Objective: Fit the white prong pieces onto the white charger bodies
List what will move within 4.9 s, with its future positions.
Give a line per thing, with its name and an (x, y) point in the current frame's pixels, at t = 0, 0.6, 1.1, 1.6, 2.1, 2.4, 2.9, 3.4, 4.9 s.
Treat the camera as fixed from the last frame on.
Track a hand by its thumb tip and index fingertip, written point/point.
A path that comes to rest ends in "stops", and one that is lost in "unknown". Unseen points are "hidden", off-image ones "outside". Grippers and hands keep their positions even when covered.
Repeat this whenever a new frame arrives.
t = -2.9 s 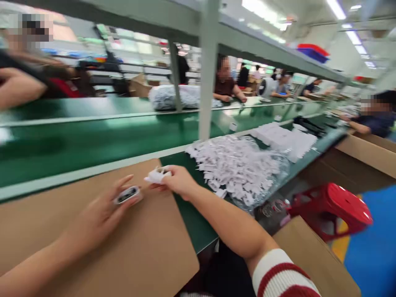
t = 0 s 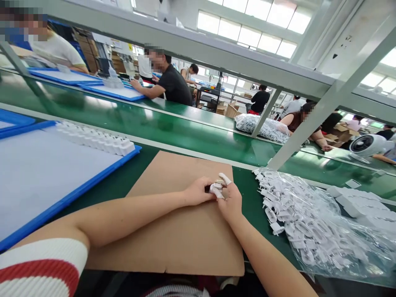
white charger body: (209, 189) (24, 118) hidden hidden hidden hidden hidden hidden hidden
white prong piece: (217, 186) (17, 112) hidden hidden hidden hidden hidden hidden hidden
left hand: (219, 196)/(215, 194) (56, 114)/(37, 118) unknown
right hand: (218, 189)/(219, 176) (212, 191)/(214, 180) (212, 190)/(215, 194) (212, 191)/(213, 189) (215, 192)/(214, 181) (225, 187)/(224, 178) (248, 183)/(261, 183) (245, 188)/(260, 185) (263, 187)/(269, 186)

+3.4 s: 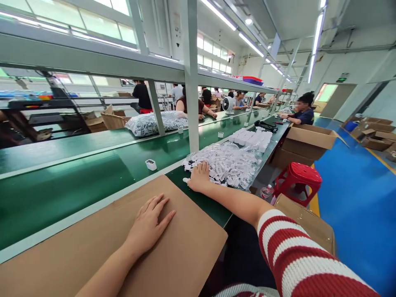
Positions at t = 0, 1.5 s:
right hand: (186, 180)/(195, 168) (198, 167)/(200, 162)

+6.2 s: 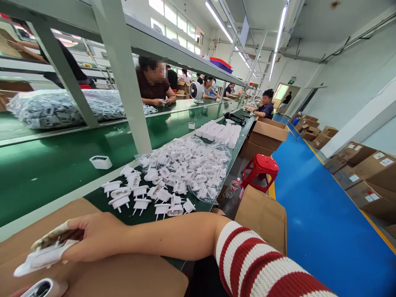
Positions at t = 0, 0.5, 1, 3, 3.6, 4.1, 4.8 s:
white prong piece: hidden (35, 266) (46, 242) hidden hidden hidden hidden
white charger body: (100, 163) (100, 163) (100, 163) (100, 163) (100, 163) (100, 163) outside
white prong piece: hidden hidden hidden hidden hidden (102, 193) (44, 227)

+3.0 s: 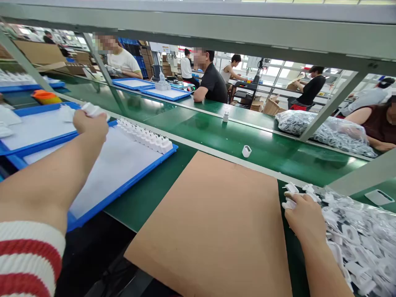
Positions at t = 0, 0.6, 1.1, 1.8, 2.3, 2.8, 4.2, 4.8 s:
white charger body: (246, 151) (246, 151) (246, 151) (247, 164) (252, 203) (251, 202) (159, 154) hidden
white prong piece: hidden hidden (291, 196) (282, 195) (260, 204) (255, 199) (158, 149) hidden
right hand: (292, 207)/(285, 194) (293, 207)/(291, 197) (293, 205)/(285, 193) (284, 201)/(283, 190) (261, 203)/(258, 196) (262, 208)/(253, 203) (273, 202)/(276, 188) (296, 209)/(290, 202)

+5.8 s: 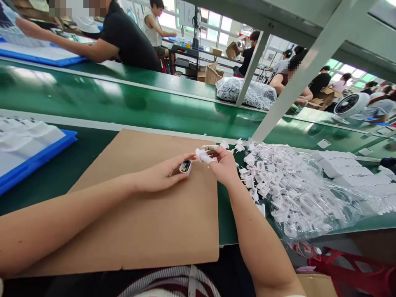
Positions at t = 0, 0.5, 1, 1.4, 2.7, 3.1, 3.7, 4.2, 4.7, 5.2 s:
white charger body: (185, 167) (168, 163) (165, 164) (159, 165) hidden hidden hidden hidden hidden hidden
white prong piece: (202, 155) (187, 163) (184, 165) (184, 165) hidden hidden hidden hidden hidden hidden
white prong piece: hidden hidden hidden hidden (223, 155) (199, 154) (190, 159) (191, 155) (192, 159) (187, 160)
left hand: (189, 175)/(195, 153) (188, 174)/(190, 168) (187, 173)/(186, 172) (187, 173)/(187, 171) unknown
right hand: (198, 155)/(200, 150) (195, 167)/(184, 158) (193, 170)/(183, 169) (194, 171)/(184, 168) (228, 160)/(223, 152) (203, 160)/(199, 152) (191, 165)/(191, 153) (200, 162)/(191, 149) (192, 163)/(191, 156) (189, 167)/(186, 161)

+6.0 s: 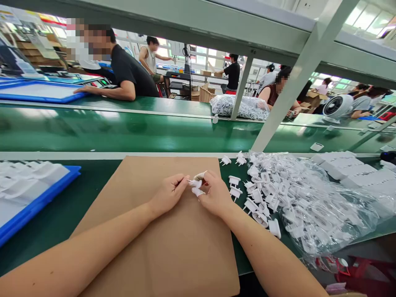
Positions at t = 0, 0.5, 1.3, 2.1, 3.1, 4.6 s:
white prong piece: (196, 183) (198, 183) (194, 186) (196, 188) (199, 187) (194, 202)
left hand: (189, 177)/(180, 190) (190, 178)/(186, 189) (191, 182)/(182, 189) (195, 187)/(193, 186) (194, 190)/(195, 188) (216, 150)/(195, 136)
right hand: (197, 190)/(196, 184) (199, 187)/(197, 182) (196, 191)/(191, 188) (200, 191)/(197, 193) (196, 192)/(195, 186) (191, 206)/(193, 202)

